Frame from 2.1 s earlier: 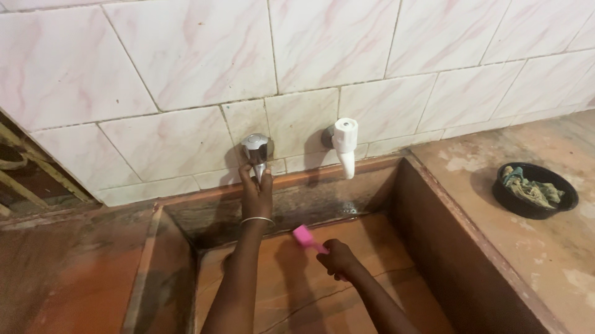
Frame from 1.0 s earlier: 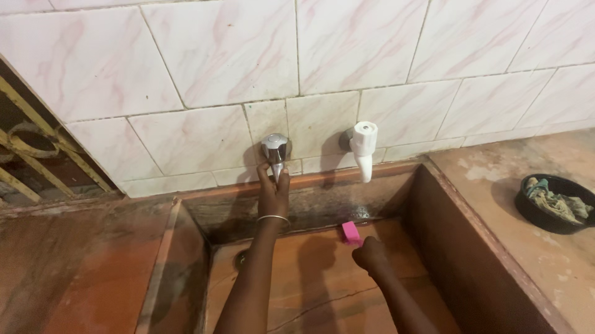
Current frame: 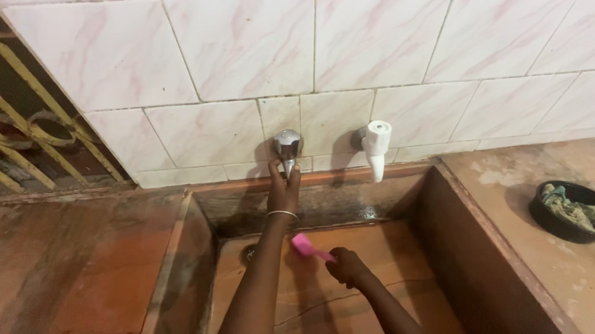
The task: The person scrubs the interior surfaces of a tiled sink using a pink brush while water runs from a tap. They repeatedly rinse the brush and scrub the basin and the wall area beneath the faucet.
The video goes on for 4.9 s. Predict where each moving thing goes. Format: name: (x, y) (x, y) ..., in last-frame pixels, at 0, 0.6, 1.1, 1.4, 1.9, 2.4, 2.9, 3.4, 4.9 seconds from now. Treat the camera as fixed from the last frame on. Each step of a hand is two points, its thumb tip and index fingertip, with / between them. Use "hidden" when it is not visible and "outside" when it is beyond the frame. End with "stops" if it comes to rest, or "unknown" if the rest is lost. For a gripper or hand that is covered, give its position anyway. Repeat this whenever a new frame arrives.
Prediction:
pink scrub brush: (317, 252) (353, 241) (359, 240) (347, 242) (333, 250) (376, 237) (350, 242) (362, 237) (382, 238)
left hand: (297, 168)/(283, 161) (296, 167)/(281, 161) (295, 169)/(282, 162) (296, 168)/(283, 161) (295, 167)/(281, 161) (295, 167)/(282, 160) (296, 169)/(282, 162) (301, 178)/(280, 159) (305, 214)/(301, 177)
right hand: (330, 262)/(332, 259) (357, 249)/(360, 251) (364, 250)/(368, 248) (355, 252)/(358, 249) (341, 261)/(345, 253) (372, 254)/(380, 248) (358, 256)/(361, 248) (365, 255)/(373, 247) (381, 257)/(385, 252)

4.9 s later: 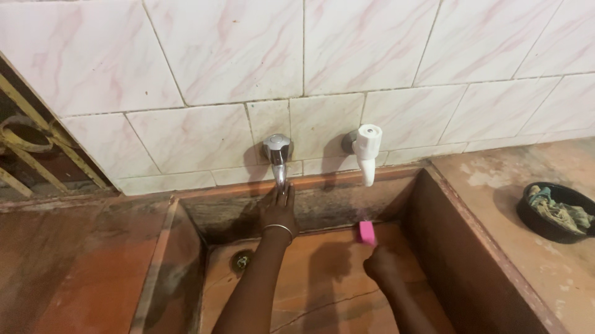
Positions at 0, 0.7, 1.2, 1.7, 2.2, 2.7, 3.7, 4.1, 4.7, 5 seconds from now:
pink scrub brush: (372, 241) (368, 241) (312, 260) (330, 249) (368, 243) (304, 265) (301, 262) (303, 261) (297, 269) (300, 270)
left hand: (294, 220)/(290, 182) (292, 220)/(282, 185) (262, 218)/(251, 188) (262, 222)/(246, 186) (265, 227)/(246, 186) (258, 224)/(246, 188) (260, 226)/(244, 186) stops
right hand: (372, 261)/(375, 255) (368, 261)/(372, 255) (326, 273)/(324, 266) (332, 270)/(338, 261) (365, 263)/(369, 258) (321, 275)/(318, 271) (312, 280)/(312, 271) (314, 276)/(314, 265) (312, 279)/(309, 269) (314, 276)/(312, 265)

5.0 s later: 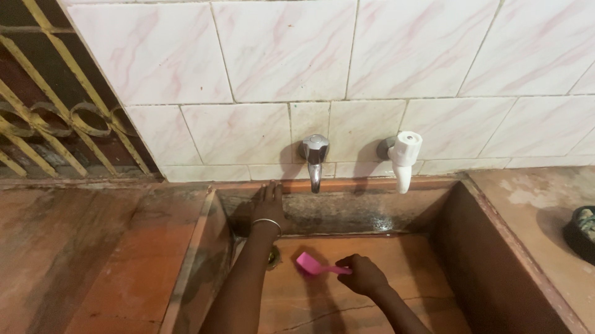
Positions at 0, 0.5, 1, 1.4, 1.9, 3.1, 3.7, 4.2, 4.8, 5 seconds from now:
pink scrub brush: (326, 269) (325, 271) (315, 274) (313, 271) (298, 284) (296, 293) (304, 290) (311, 288) (346, 280) (351, 275)
right hand: (339, 276)/(338, 265) (341, 280)/(336, 268) (332, 285)/(329, 273) (325, 285)/(323, 275) (319, 293)/(313, 285) (321, 299)/(312, 289) (328, 291)/(322, 284) (336, 289)/(327, 284) (363, 276)/(353, 273) (370, 274)/(359, 270)

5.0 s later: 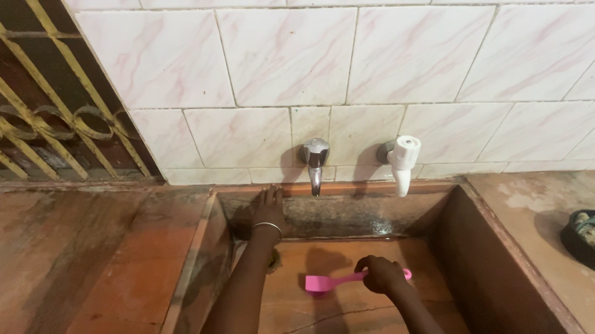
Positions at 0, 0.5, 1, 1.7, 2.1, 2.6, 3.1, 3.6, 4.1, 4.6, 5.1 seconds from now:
pink scrub brush: (351, 278) (357, 284) (352, 282) (292, 302) (296, 279) (289, 294) (296, 266) (305, 259) (289, 278) (291, 271) (313, 256)
right hand: (369, 277)/(359, 274) (374, 278)/(365, 278) (372, 280)/(360, 278) (320, 306)/(308, 297) (308, 291)/(307, 281) (299, 305)/(291, 295) (306, 283)/(309, 268) (313, 274)/(313, 260) (306, 289)/(302, 278) (307, 285)/(308, 275) (323, 272)/(325, 263)

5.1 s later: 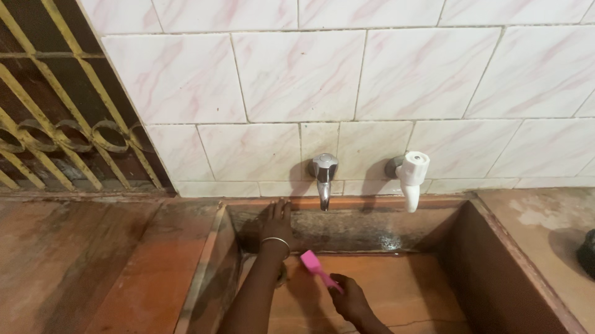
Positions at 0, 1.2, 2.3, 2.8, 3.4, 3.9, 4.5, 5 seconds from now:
pink scrub brush: (322, 273) (320, 276) (359, 265) (367, 271) (369, 269) (404, 267) (390, 267) (423, 268)
left hand: (306, 247)/(287, 202) (302, 246)/(288, 201) (306, 244)/(289, 202) (307, 242)/(290, 202) (306, 242)/(290, 201) (301, 245)/(289, 202) (317, 237)/(305, 199) (349, 245)/(335, 201)
right hand: (332, 289)/(333, 280) (333, 287)/(333, 281) (370, 271)/(374, 272) (368, 275)/(377, 279) (377, 277)/(385, 281) (411, 277)/(415, 277) (401, 274)/(405, 272) (422, 271)/(438, 280)

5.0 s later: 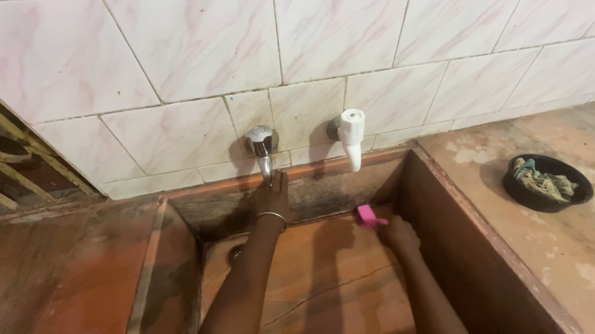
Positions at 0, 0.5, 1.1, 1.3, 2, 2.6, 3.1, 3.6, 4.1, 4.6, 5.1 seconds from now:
pink scrub brush: (376, 220) (396, 220) (374, 221) (380, 219) (394, 218) (397, 217) (381, 217) (396, 219) (398, 203) (392, 197) (376, 207)
right hand: (374, 224)/(390, 228) (393, 221)/(404, 228) (377, 222)/(387, 225) (378, 225)/(391, 227) (392, 218)/(400, 225) (389, 220)/(403, 227) (378, 220)/(396, 224) (390, 220)/(396, 229) (407, 213)/(408, 217) (394, 207)/(392, 204) (377, 215)/(379, 217)

